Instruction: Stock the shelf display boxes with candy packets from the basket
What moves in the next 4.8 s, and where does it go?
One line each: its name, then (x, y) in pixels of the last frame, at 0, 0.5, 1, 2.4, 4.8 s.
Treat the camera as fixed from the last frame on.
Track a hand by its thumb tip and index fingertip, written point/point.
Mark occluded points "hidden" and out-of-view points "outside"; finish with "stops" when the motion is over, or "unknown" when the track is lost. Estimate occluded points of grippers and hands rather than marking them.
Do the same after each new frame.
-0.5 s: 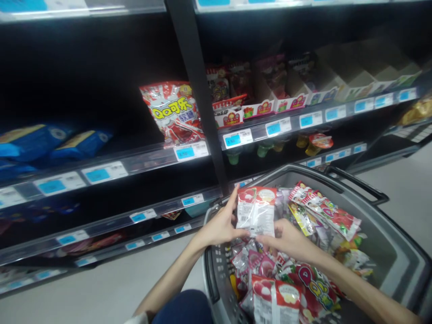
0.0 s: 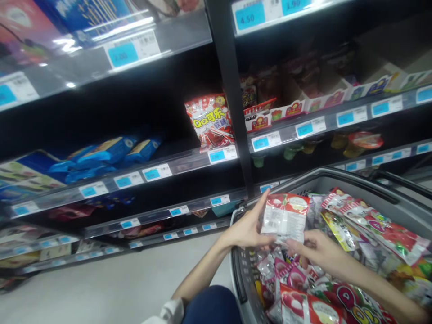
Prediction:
red and white QQ candy packet: (285, 218) (285, 210) (268, 212) (281, 199) (260, 95)
left hand: (278, 242)/(263, 189) (281, 241)/(261, 186) (273, 236)/(280, 217) (279, 238)/(276, 199) (275, 246)/(288, 226)
right hand: (285, 240)/(290, 257) (290, 226)/(285, 229) (287, 252)/(279, 214) (303, 182)/(290, 185) (257, 97)/(257, 74)

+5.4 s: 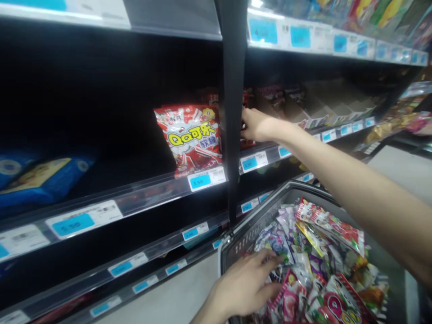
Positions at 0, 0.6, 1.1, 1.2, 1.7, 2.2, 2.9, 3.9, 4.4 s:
red and white QQ candy packet: (247, 117) (241, 121) (237, 124) stops
red and white QQ candy packet: hidden hidden hidden hidden hidden hidden hidden (296, 187) (289, 191)
left hand: (281, 288)/(285, 258) (281, 287)/(284, 264) (280, 285)/(282, 262) (280, 284)/(280, 260) (278, 283)/(275, 261) (317, 257)/(313, 239) (337, 261)/(338, 254) (285, 175)/(279, 178) (286, 176)/(276, 180)
right hand: (239, 134)/(227, 132) (238, 136)/(230, 131) (235, 128)/(228, 117) (235, 130)/(230, 124) (305, 194)/(300, 186) (323, 233)/(318, 205) (329, 219)/(322, 198) (308, 204)/(294, 193) (297, 216)/(294, 204)

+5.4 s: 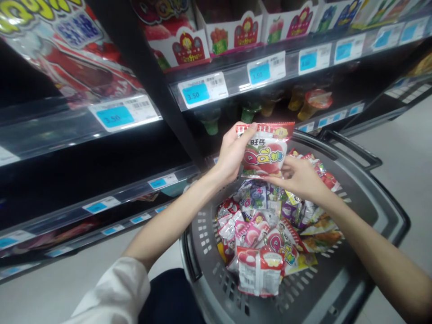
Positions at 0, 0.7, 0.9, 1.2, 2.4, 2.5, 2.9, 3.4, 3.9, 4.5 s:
red and white QQ candy packet: (265, 150) (261, 154) (261, 154) (261, 157) (260, 154) (262, 153) (267, 166) (269, 170) (265, 171) (262, 147)
left hand: (262, 120)/(252, 134) (261, 131)/(253, 132) (261, 132)/(254, 131) (261, 135)/(255, 129) (262, 138)/(250, 131) (265, 140)/(254, 134) (280, 157)/(267, 149) (284, 162)/(269, 153) (276, 161)/(270, 155) (247, 117)/(253, 121)
right hand: (264, 179)/(266, 170) (261, 183)/(263, 174) (262, 184)/(264, 174) (262, 184)/(264, 176) (264, 180)/(263, 175) (268, 171)/(267, 159) (286, 156)/(280, 147) (283, 160)/(278, 161) (284, 163)/(272, 157) (264, 196)/(259, 161)

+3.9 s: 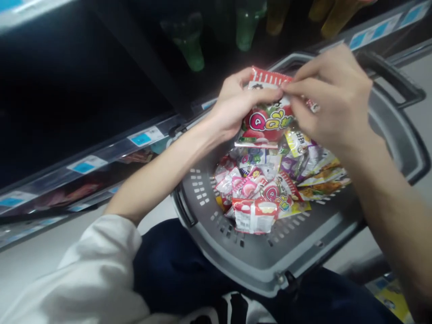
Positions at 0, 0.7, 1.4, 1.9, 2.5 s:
red and white QQ candy packet: (267, 110) (264, 63) (252, 91) (256, 67) (280, 64)
left hand: (283, 91)/(275, 83) outside outside/(228, 36) outside/(230, 29) outside/(272, 1)
right hand: (294, 92)/(278, 88) (262, 141)/(258, 95) (250, 151)/(259, 138) (265, 117)/(265, 134) (273, 107)/(278, 91)

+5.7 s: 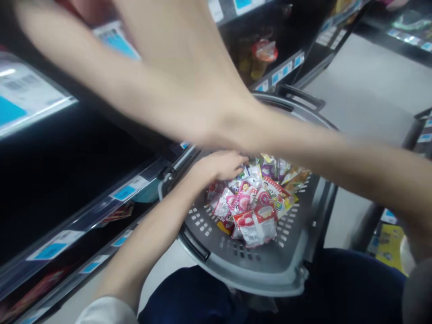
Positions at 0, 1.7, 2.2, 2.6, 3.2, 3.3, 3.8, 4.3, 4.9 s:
red and white QQ candy packet: (257, 226) (257, 226) (257, 226) (257, 226) (257, 220) (258, 217) (240, 150) (236, 130) (237, 123)

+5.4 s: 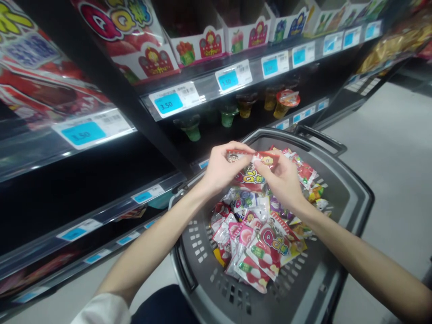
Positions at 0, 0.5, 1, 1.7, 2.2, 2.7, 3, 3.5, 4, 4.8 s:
red and white QQ candy packet: (251, 171) (248, 174) (251, 175) (251, 177) (254, 175) (255, 176) (262, 163) (267, 159) (254, 154) (259, 156)
left hand: (253, 157)/(254, 154) (253, 161)/(253, 159) (254, 162)/(254, 152) (255, 162)/(241, 155) (255, 160)/(247, 151) (257, 157)/(248, 150) (265, 175)/(261, 157) (271, 191)/(262, 146) (254, 180)/(276, 159) (257, 188)/(252, 144)
right hand: (255, 161)/(256, 160) (257, 163)/(254, 160) (260, 158)/(256, 156) (260, 159)/(258, 157) (260, 158)/(261, 155) (260, 155)/(262, 154) (273, 147)/(272, 143) (282, 146)/(279, 143) (291, 148)/(292, 145) (245, 171)/(246, 158)

